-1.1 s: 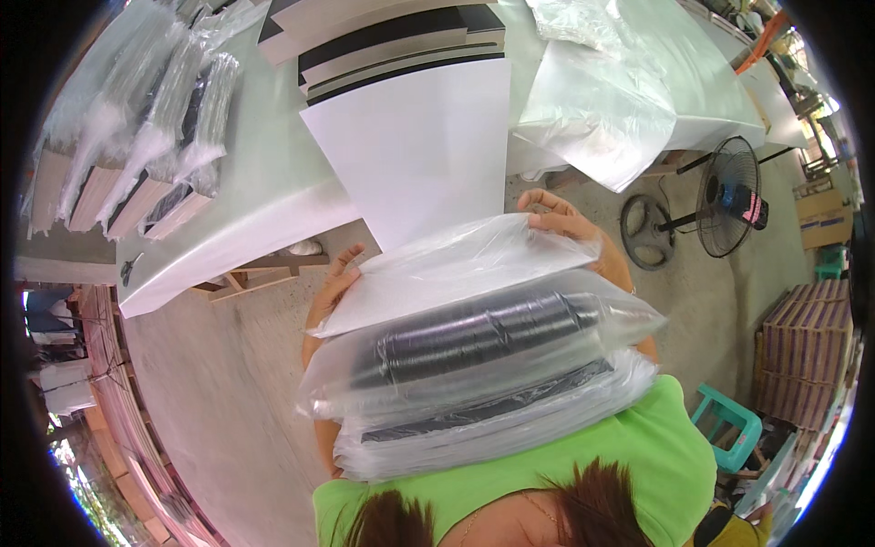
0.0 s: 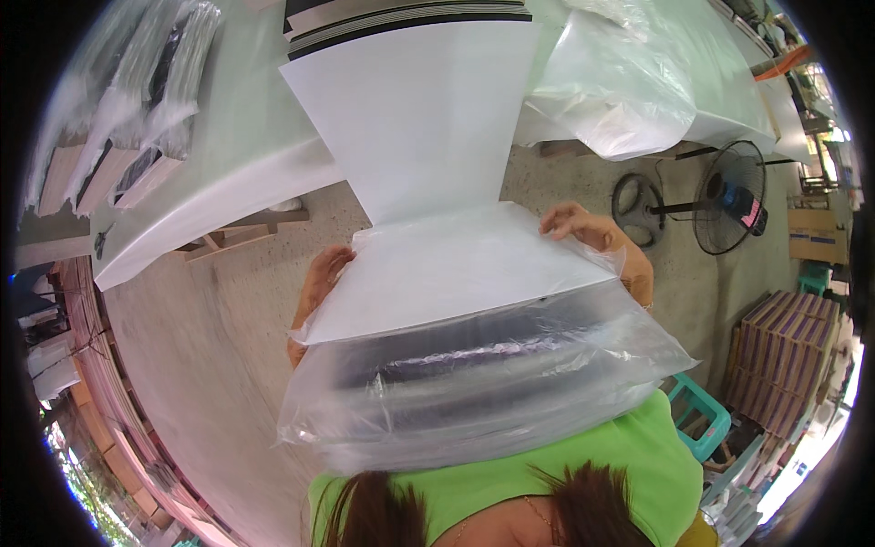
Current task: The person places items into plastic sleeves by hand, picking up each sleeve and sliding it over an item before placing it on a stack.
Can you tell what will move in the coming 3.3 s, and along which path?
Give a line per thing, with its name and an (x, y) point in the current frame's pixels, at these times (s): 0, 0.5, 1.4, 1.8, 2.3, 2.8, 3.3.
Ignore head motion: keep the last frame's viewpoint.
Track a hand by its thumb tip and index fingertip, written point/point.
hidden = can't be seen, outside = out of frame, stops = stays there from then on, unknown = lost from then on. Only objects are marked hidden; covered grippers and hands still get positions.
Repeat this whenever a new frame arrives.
black and white board in clear plastic sleeve: (451, 273) (440, 212) (418, 114) stops
clear plastic sleeve: (479, 358) (479, 358) (461, 301) stops
left hand: (344, 283)/(337, 241) (299, 279)/(281, 231) (405, 230)/(401, 231) (383, 212)/(385, 228) (348, 214)/(356, 218) (354, 201)/(361, 201) (289, 172)/(293, 159)
right hand: (568, 254)/(553, 229) (571, 197)/(561, 177) (486, 218)/(492, 211) (505, 179)/(502, 188) (510, 176)/(499, 190) (508, 182)/(506, 182) (547, 115)/(545, 108)

